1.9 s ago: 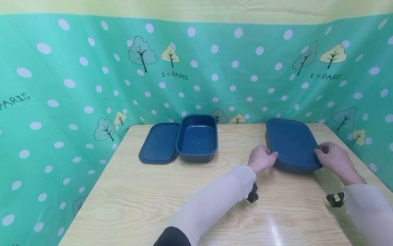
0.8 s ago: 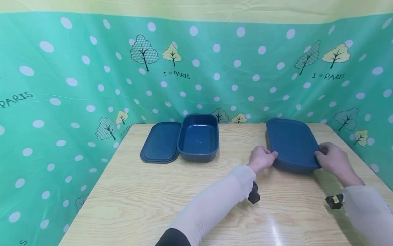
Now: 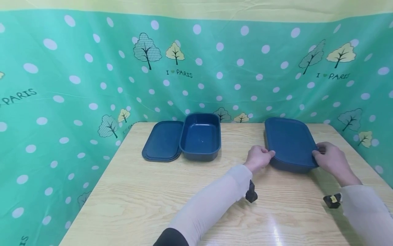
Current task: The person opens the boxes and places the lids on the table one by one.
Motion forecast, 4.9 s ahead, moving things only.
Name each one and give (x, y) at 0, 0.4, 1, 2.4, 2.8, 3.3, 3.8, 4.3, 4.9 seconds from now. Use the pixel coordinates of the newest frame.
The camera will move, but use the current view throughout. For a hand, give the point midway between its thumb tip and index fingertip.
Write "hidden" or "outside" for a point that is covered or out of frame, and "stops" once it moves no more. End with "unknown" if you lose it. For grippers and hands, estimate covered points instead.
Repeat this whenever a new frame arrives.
large dark blue box lid: (290, 141) (289, 141) (285, 141) (279, 140) (277, 139) (274, 139) (272, 138) (270, 138) (269, 138)
large dark blue plastic box: (291, 168) (289, 168) (286, 167) (280, 166) (278, 165) (276, 165) (274, 164) (271, 163) (270, 163)
left hand: (270, 155) (269, 155) (266, 154) (260, 154) (258, 153) (256, 152) (254, 152) (252, 152) (250, 151)
right hand: (319, 148) (316, 147) (312, 147) (304, 145) (302, 144) (299, 143) (297, 143) (294, 142) (293, 142)

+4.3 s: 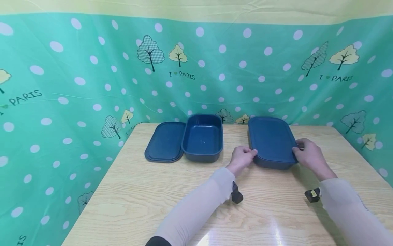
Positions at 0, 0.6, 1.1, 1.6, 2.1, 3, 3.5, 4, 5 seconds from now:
large dark blue box lid: (272, 139) (271, 139) (269, 139) (267, 138) (264, 138) (261, 138) (259, 138) stops
large dark blue plastic box: (274, 165) (273, 165) (271, 164) (269, 164) (267, 163) (264, 163) (262, 163) stops
left hand: (254, 153) (253, 153) (251, 153) (249, 153) (247, 153) (243, 152) (241, 152) (241, 152) (239, 150)
right hand: (297, 144) (296, 144) (293, 143) (291, 143) (288, 142) (284, 142) (282, 141) stops

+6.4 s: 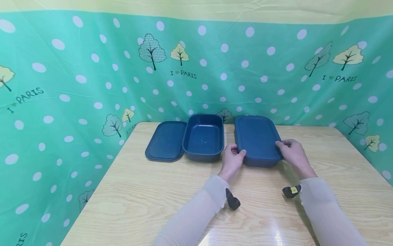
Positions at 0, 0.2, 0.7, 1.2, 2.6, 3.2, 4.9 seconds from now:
right hand: (280, 142) (280, 142) (280, 142) (280, 142) (279, 142) (279, 142) (271, 140)

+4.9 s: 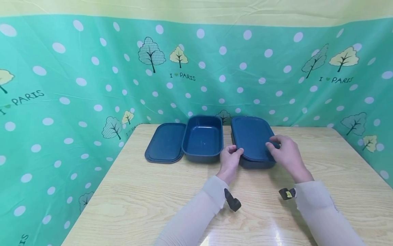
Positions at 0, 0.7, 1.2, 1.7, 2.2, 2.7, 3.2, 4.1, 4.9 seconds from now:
right hand: (269, 141) (264, 144) (260, 149) (255, 154) (252, 158) stops

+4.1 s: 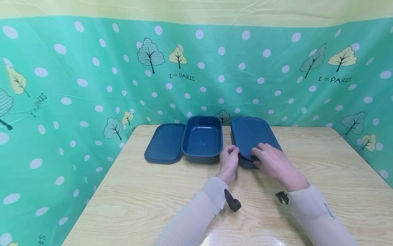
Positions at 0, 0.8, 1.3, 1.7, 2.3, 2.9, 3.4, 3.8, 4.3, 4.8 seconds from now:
right hand: (252, 160) (253, 160) (253, 160) (253, 160) (254, 157) (256, 156) (257, 155) (258, 155) stops

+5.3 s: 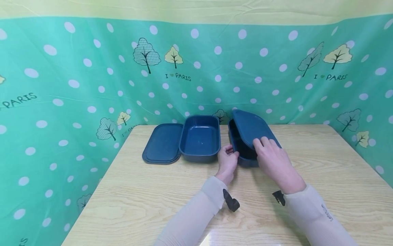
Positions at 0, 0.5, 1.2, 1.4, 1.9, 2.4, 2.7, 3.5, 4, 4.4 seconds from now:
large dark blue box lid: (255, 130) (255, 129) (256, 128) (257, 127) (258, 124) (260, 121) (264, 119) (270, 123) (274, 124) (277, 123)
right hand: (257, 151) (258, 151) (262, 151) (263, 150) (269, 146) (273, 144) (277, 142) (285, 139) (291, 140) (294, 140)

